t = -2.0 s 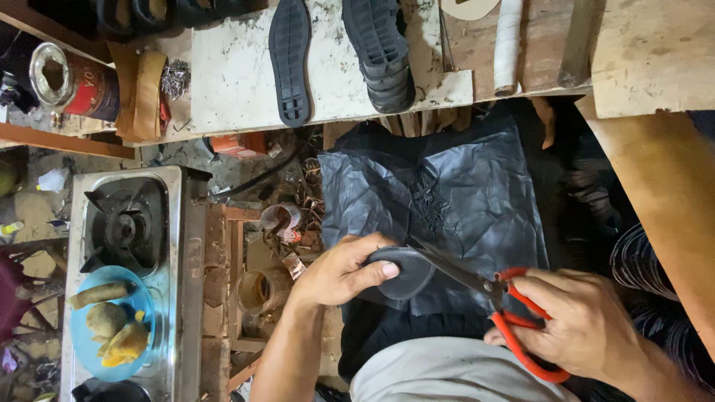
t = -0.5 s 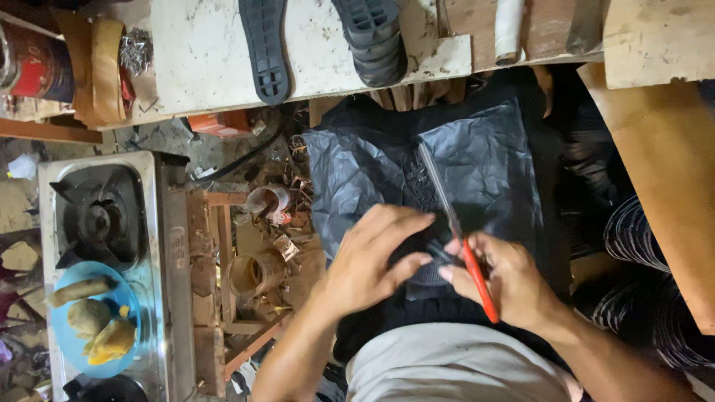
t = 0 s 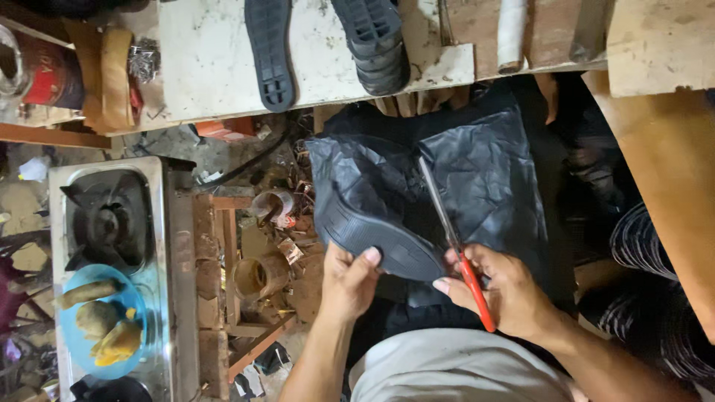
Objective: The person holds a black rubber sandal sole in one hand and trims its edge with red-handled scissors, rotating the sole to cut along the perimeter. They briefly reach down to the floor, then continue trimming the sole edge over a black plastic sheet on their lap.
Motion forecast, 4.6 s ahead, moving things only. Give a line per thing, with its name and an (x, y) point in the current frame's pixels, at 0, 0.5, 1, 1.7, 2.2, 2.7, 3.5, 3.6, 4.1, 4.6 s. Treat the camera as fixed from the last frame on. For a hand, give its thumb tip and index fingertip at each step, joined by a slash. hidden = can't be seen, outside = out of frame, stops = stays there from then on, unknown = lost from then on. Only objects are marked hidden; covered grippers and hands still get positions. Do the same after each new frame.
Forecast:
red-handled scissors: (457, 248) (461, 270) (468, 279) (467, 282) (473, 290) (469, 290) (467, 290) (467, 291) (464, 291) (447, 276)
black rubber sole: (378, 240) (363, 223) (357, 230) (362, 232) (374, 240) (366, 231) (390, 246) (399, 251) (403, 246) (400, 268)
left hand: (374, 253)/(366, 222) (364, 235)/(350, 201) (362, 242)/(344, 208) (372, 252)/(363, 215) (362, 255)/(373, 225) (370, 241)/(360, 204) (392, 248)/(385, 215) (405, 252)/(401, 221) (393, 233)/(393, 205) (399, 245)/(396, 219)
right hand: (441, 289)/(449, 265) (454, 317)/(472, 264) (463, 322)/(483, 288) (462, 327)/(479, 288) (467, 333)/(480, 292) (467, 330)/(486, 300) (469, 320)/(474, 303) (467, 323)/(477, 306) (460, 320)/(470, 309) (445, 306)/(450, 278)

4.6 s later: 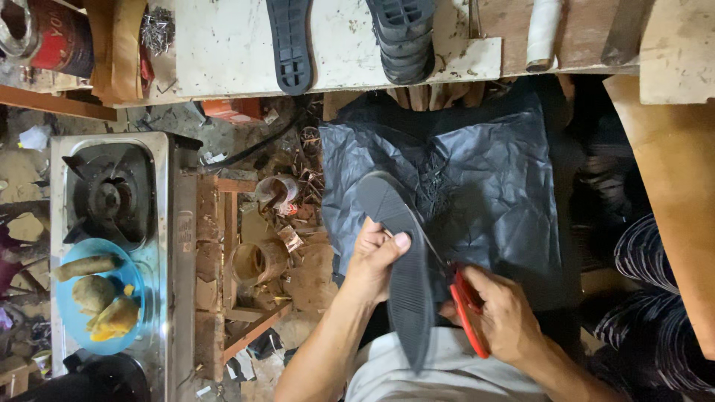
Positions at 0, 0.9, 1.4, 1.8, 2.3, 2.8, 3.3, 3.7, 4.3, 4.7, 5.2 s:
red-handled scissors: (450, 275) (446, 270) (448, 262) (462, 267) (476, 243) (470, 246) (503, 268) (487, 269) (507, 279) (504, 252) (477, 241)
black rubber sole: (404, 264) (406, 274) (408, 272) (413, 256) (409, 222) (416, 232) (400, 235) (416, 244) (407, 254) (374, 244) (407, 232)
left hand: (405, 241)/(403, 214) (408, 255)/(408, 227) (411, 251)/(410, 222) (412, 236)/(410, 202) (384, 204)/(397, 176) (401, 228)/(409, 193) (384, 244)/(398, 204) (401, 251)/(416, 214) (396, 263)/(412, 218) (369, 243)/(373, 183) (404, 209)/(423, 190)
right hand: (446, 305)/(453, 277) (438, 300)/(457, 272) (435, 295)/(459, 267) (448, 300)/(460, 288) (455, 274)/(481, 242) (446, 290)/(479, 251) (485, 316)/(510, 269) (472, 321)/(500, 262) (509, 321)/(524, 278) (490, 294)/(510, 254) (464, 277)/(487, 249)

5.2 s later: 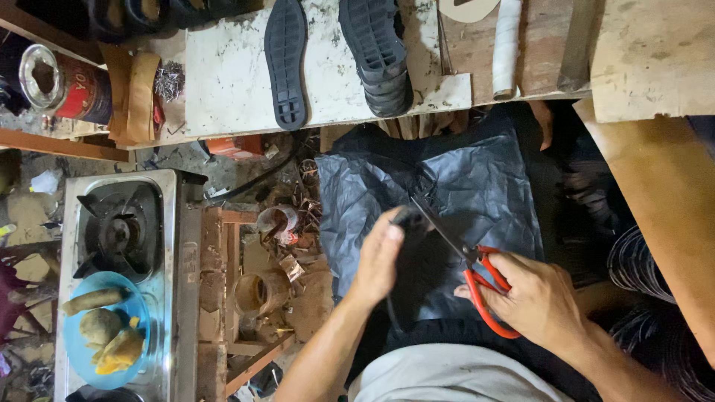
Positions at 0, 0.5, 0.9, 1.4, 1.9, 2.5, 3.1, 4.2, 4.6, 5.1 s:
red-handled scissors: (469, 257) (471, 254) (487, 266) (495, 278) (502, 267) (488, 267) (486, 263) (466, 261) (487, 257) (468, 284)
black rubber sole: (402, 251) (409, 271) (392, 282) (381, 314) (308, 224) (294, 55) (290, 55) stops
black rubber sole: (371, 23) (371, 23) (371, 23) (371, 23) (371, 23) (371, 23) (371, 23) (272, 53) (359, 178) (364, 210)
left hand: (397, 229)/(415, 211) (376, 225)/(414, 206) (376, 226)/(421, 229) (398, 261)/(419, 303) (316, 228)/(293, 174) (312, 105)/(277, 98) (318, 100)/(288, 107) (263, 112)/(265, 65) (368, 208)/(363, 181) (394, 259)/(382, 211)
right hand: (460, 293)/(480, 265) (462, 286)/(490, 251) (485, 300)/(508, 263) (506, 313)/(519, 270) (504, 296)/(514, 268) (489, 290)/(502, 266) (481, 286)/(497, 256) (462, 280)/(477, 259) (471, 279)/(492, 269) (459, 324)/(473, 286)

